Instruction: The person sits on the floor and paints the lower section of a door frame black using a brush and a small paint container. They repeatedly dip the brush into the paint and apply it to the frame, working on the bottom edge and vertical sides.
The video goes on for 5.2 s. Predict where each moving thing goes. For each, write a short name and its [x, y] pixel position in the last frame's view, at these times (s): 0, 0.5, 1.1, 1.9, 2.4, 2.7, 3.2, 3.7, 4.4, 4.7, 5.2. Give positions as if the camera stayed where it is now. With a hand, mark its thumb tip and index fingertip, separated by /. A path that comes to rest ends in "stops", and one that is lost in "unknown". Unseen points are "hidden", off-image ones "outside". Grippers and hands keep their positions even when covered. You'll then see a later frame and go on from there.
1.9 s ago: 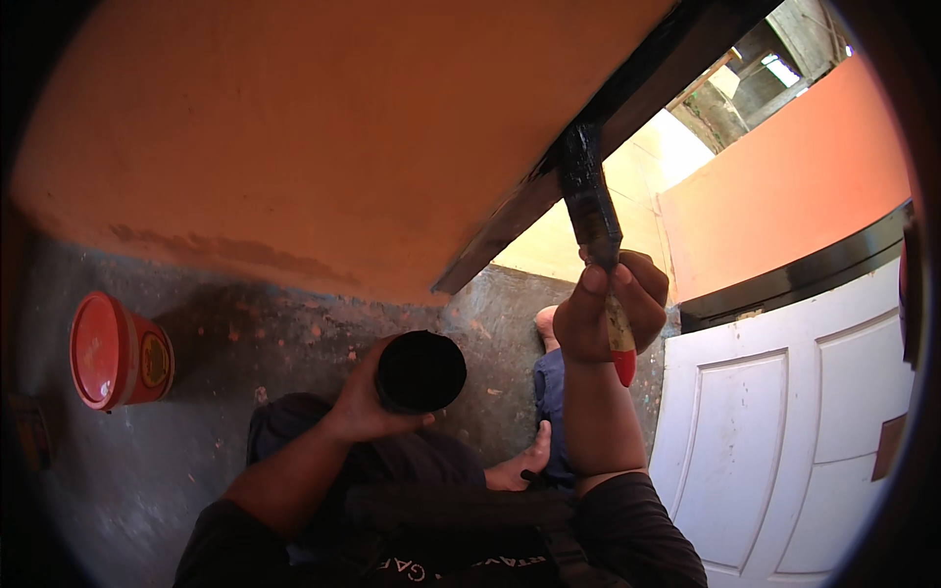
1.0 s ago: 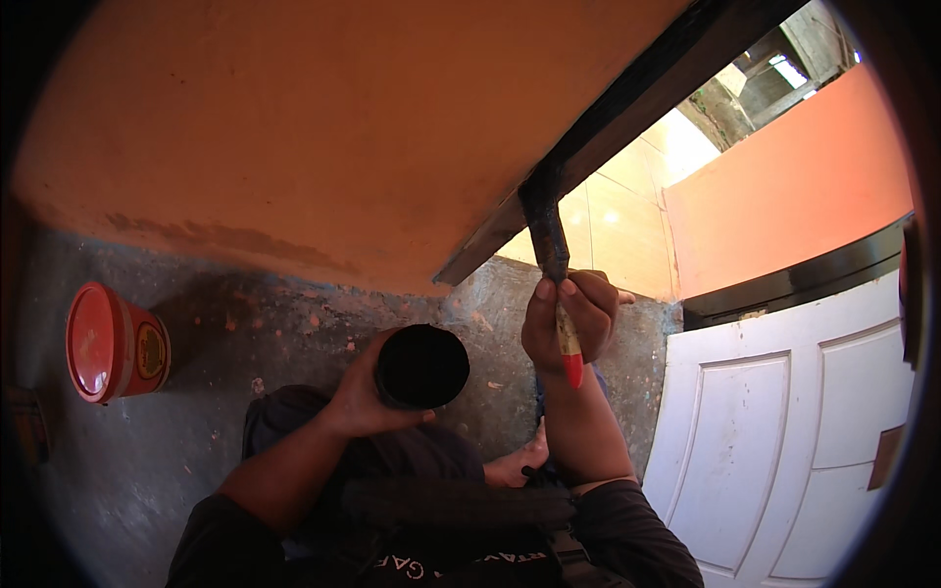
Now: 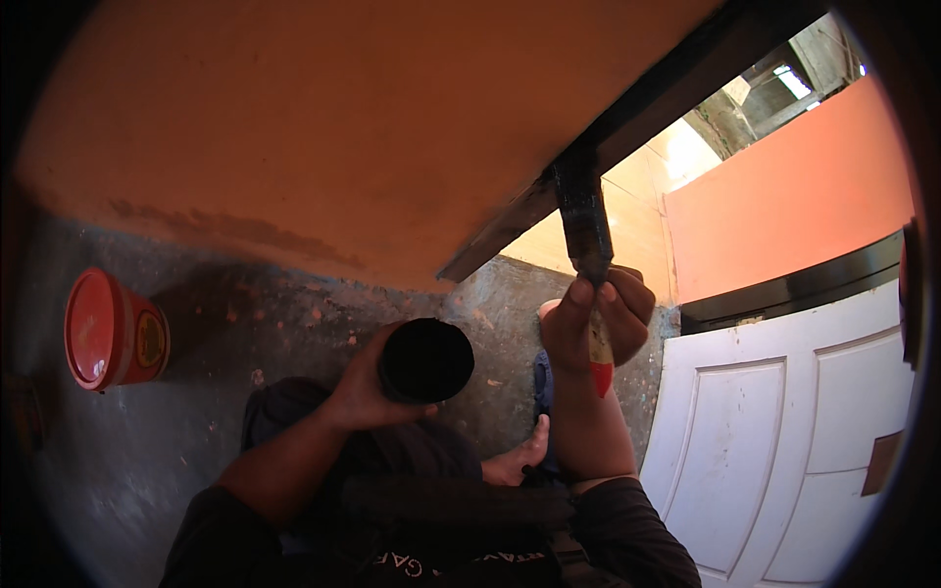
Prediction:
paintbrush with red-tipped handle: [591, 265] [551, 274] [534, 284] [549, 338] [591, 403] [612, 448] outside [449, 550] [548, 460] [558, 425] [555, 440]
small black paint cup: [426, 360] [427, 363] [428, 367] [425, 361] [403, 351] [409, 394] [449, 490] [429, 492] [441, 455] [452, 460] [457, 463]
left hand: [431, 412]/[410, 322] [432, 417]/[414, 324] [432, 418]/[414, 327] [430, 410]/[410, 320] [420, 403]/[393, 325] [427, 445]/[399, 363] [445, 509]/[443, 453] [444, 507]/[433, 448] [446, 506]/[427, 412] [453, 516]/[444, 418] [450, 515]/[446, 418]
right hand: [573, 277]/[602, 287] [541, 285]/[559, 292] [522, 292]/[539, 295] [540, 348]/[565, 356] [594, 416]/[611, 411] [631, 462]/[633, 442] outside [457, 564]/[454, 548] [570, 455]/[562, 429] [605, 399]/[579, 393] [610, 416]/[586, 413]

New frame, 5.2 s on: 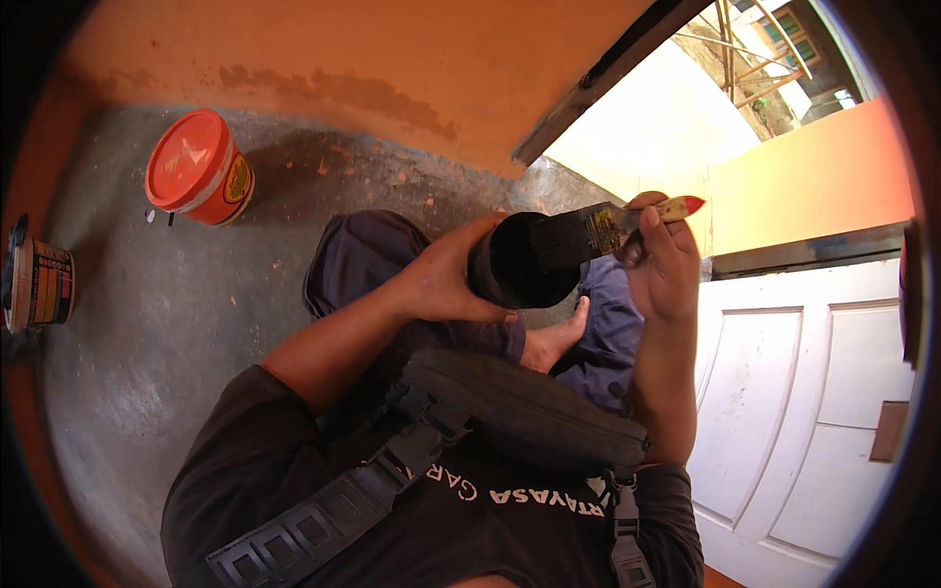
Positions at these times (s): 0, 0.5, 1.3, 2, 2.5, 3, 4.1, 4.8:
paintbrush with red-tipped handle: [610, 228] [550, 270] [571, 259] [615, 203] [571, 234] [612, 241] [550, 184] [546, 179]
small black paint cup: [525, 262] [513, 283] [517, 280] [528, 248] [524, 250] [525, 246] [417, 158] [433, 164]
left hand: [509, 319]/[521, 219] [497, 326]/[520, 230] [499, 321]/[521, 227] [512, 313]/[526, 213] [512, 317]/[530, 225] [511, 311]/[524, 221] [444, 202]/[414, 151] [452, 213]/[423, 155]
right hand: [651, 206]/[633, 206] [546, 296]/[550, 272] [559, 278]/[568, 256] [647, 182]/[629, 177] [575, 255]/[578, 238] [596, 259]/[614, 240] [548, 191]/[549, 181] [544, 183]/[542, 175]

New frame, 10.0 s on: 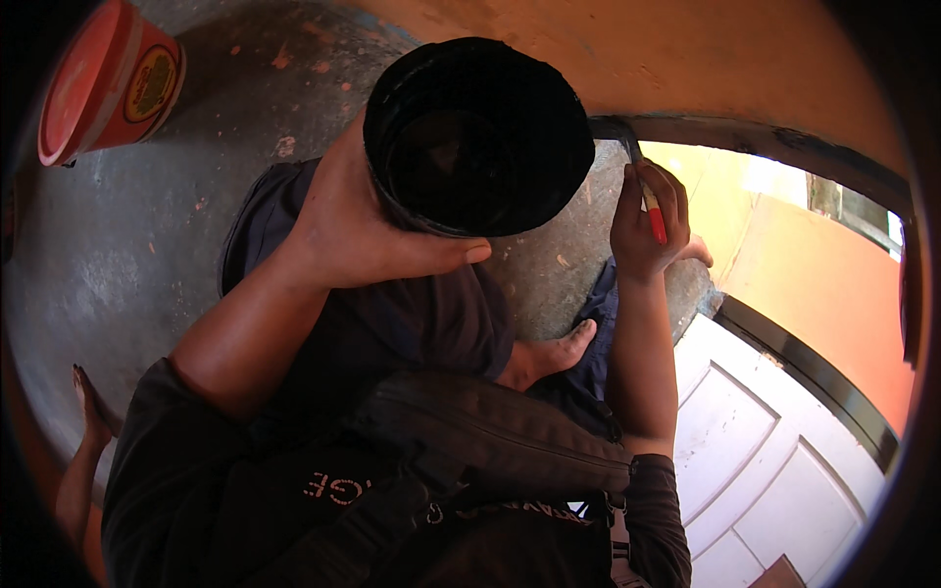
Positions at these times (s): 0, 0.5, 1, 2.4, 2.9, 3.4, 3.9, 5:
paintbrush with red-tipped handle: [643, 176] [644, 178] [644, 180] [642, 191] [649, 187] [645, 180] [647, 176] [679, 315]
small black paint cup: [478, 138] [478, 139] [478, 141] [479, 144] [477, 143] [477, 143] [478, 145] [431, 124]
right hand: [633, 170]/[640, 166] [634, 175]/[641, 169] [633, 174]/[640, 169] [627, 187]/[641, 183] [637, 181]/[650, 179] [637, 174]/[647, 169] [634, 169]/[647, 167] [672, 317]/[690, 320]

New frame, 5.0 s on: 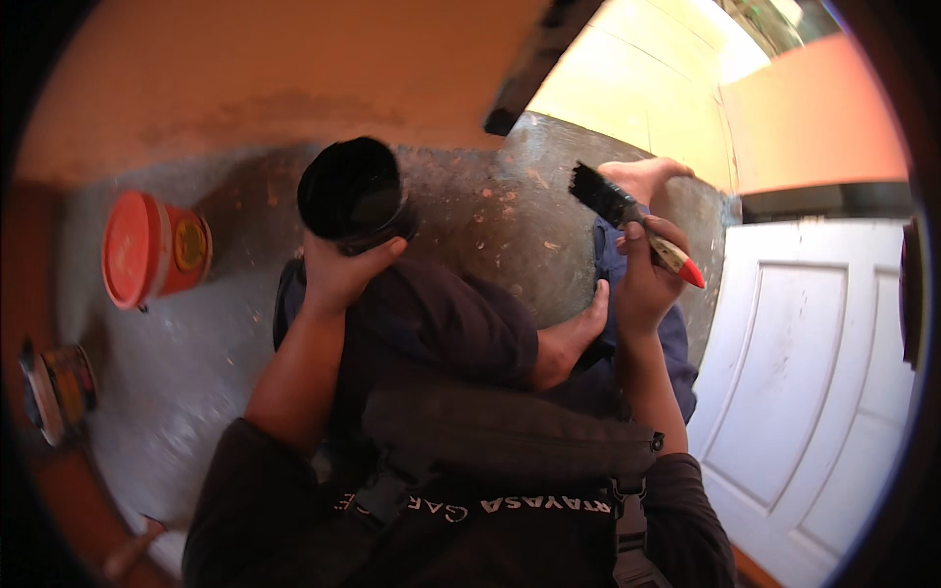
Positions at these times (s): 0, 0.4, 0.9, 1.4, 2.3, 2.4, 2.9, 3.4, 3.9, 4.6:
paintbrush with red-tipped handle: [634, 222] [620, 239] [611, 241] [600, 217] [622, 84] [622, 83] [611, 89] [603, 100] [590, 120] [595, 103]
small black paint cup: [357, 197] [312, 188] [326, 181] [354, 189] [354, 215] [354, 215] [357, 216] [357, 217] [358, 224] [360, 229]
left hand: [397, 244]/[365, 183] [339, 208]/[301, 164] [355, 196]/[319, 157] [394, 228]/[361, 176] [403, 264]/[365, 197] [403, 265]/[364, 197] [405, 265]/[362, 193] [409, 265]/[352, 178] [413, 273]/[369, 195] [409, 272]/[380, 211]
right hand: [628, 228]/[648, 220] [611, 241]/[624, 234] [605, 243]/[615, 234] [589, 228]/[615, 225] [617, 104]/[647, 94] [617, 103]/[647, 94] [603, 107]/[630, 101] [594, 118]/[615, 113] [584, 139]/[606, 132] [591, 121]/[607, 112]

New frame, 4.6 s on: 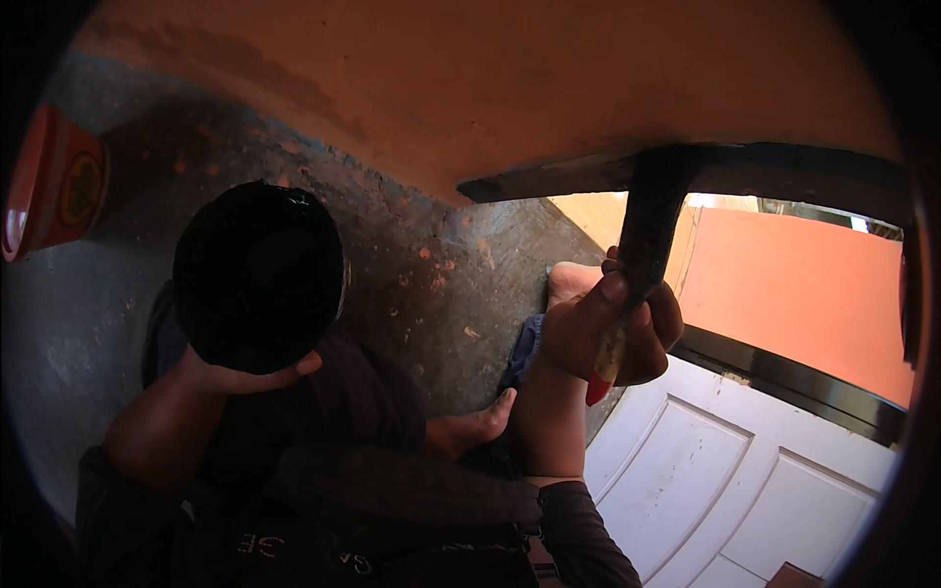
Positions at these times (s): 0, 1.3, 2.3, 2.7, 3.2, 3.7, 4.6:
paintbrush with red-tipped handle: [637, 270] [584, 265] [609, 268] [590, 264] [575, 263] [554, 262] [564, 381]
small black paint cup: [260, 278] [261, 290] [261, 291] [260, 292] [260, 293] [259, 294] [289, 247]
left hand: [308, 355]/[293, 262] [292, 353]/[289, 294] [314, 385]/[273, 209] [312, 390]/[268, 210] [320, 396]/[284, 212] [318, 391]/[276, 215] [320, 342]/[295, 233]
right hand: [612, 278]/[650, 305] [566, 270]/[591, 286] [581, 289]/[614, 302] [568, 277]/[598, 289] [557, 269]/[581, 285] [537, 269]/[560, 280] [544, 402]/[573, 395]

